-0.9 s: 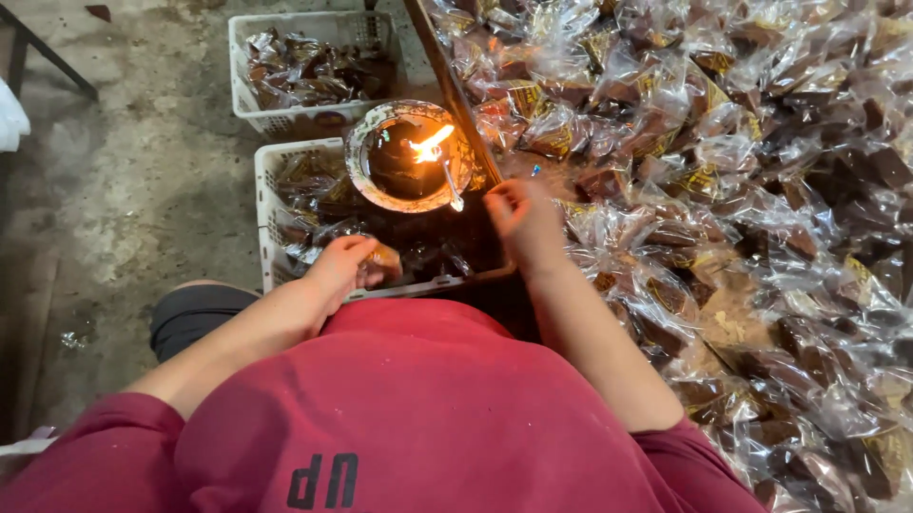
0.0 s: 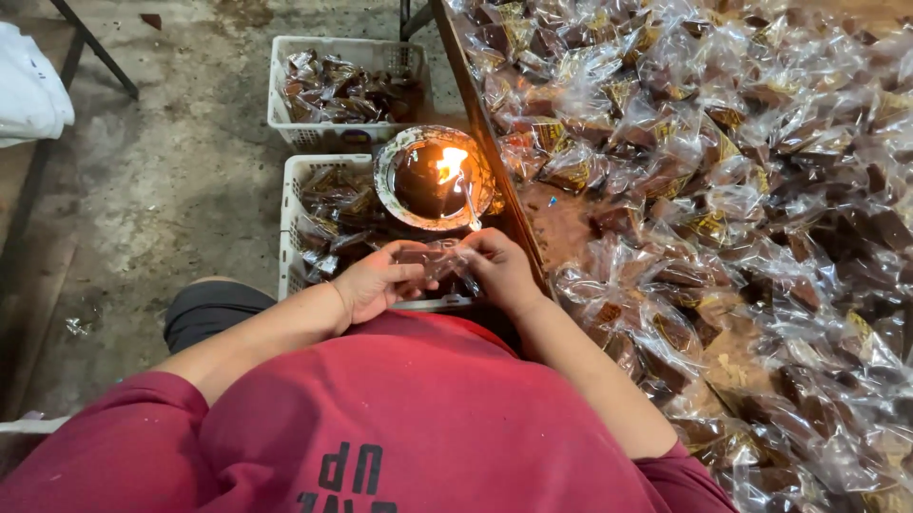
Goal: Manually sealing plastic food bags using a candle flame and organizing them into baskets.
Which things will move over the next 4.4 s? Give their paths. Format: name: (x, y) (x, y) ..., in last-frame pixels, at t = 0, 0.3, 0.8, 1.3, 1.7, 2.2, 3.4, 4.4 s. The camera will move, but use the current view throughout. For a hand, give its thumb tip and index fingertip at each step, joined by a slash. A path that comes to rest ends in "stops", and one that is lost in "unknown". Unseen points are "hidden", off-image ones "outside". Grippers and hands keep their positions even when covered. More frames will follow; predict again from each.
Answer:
clear bag of brown food with yellow label: (432, 264) (429, 262) (426, 272) (434, 279) (429, 274) (437, 276) (450, 269) hidden
left hand: (423, 272)/(425, 246) (414, 255)/(416, 234) (420, 266)/(422, 249) (424, 263)/(423, 263) (417, 252)/(412, 246) (449, 297)/(439, 270) (447, 259)/(449, 244) (303, 264)/(289, 256)
right hand: (459, 248)/(463, 246) (429, 286)/(440, 266) (437, 270)/(437, 249) (446, 271)/(469, 202) (454, 262)/(459, 267) (443, 255)/(447, 244) (472, 235)/(464, 243) (534, 298)/(565, 266)

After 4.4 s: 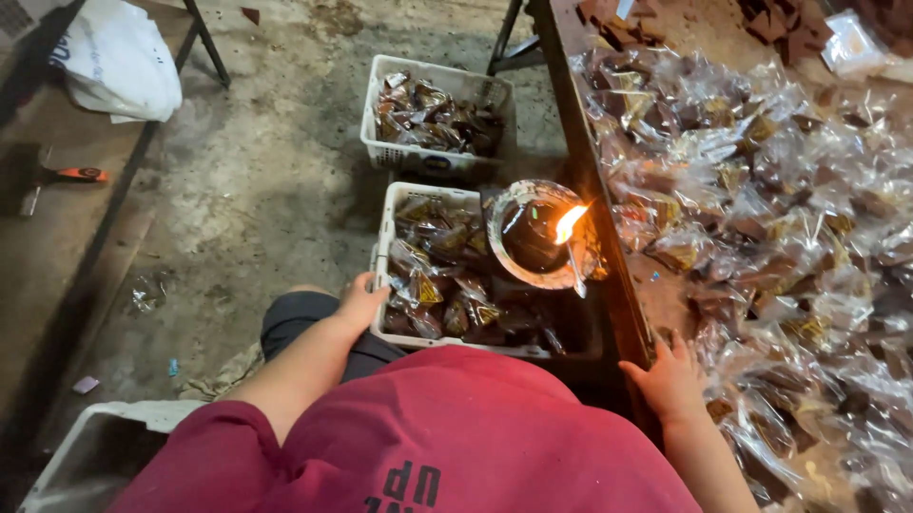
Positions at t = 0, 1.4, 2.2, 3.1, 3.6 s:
white plastic basket of bagged food: (468, 278) (453, 238) (467, 271) (519, 311) (519, 311)
clear bag of brown food with yellow label: hidden hidden hidden (731, 355) (564, 322)
left hand: (389, 285)/(373, 273) (387, 276)/(371, 257) (379, 277)/(354, 252) (376, 281)/(364, 262) (573, 327)/(574, 300)
right hand: (619, 363)/(654, 336) (626, 357)/(644, 351) (623, 341)/(644, 340) (707, 360)/(773, 343) (601, 310)/(593, 305)

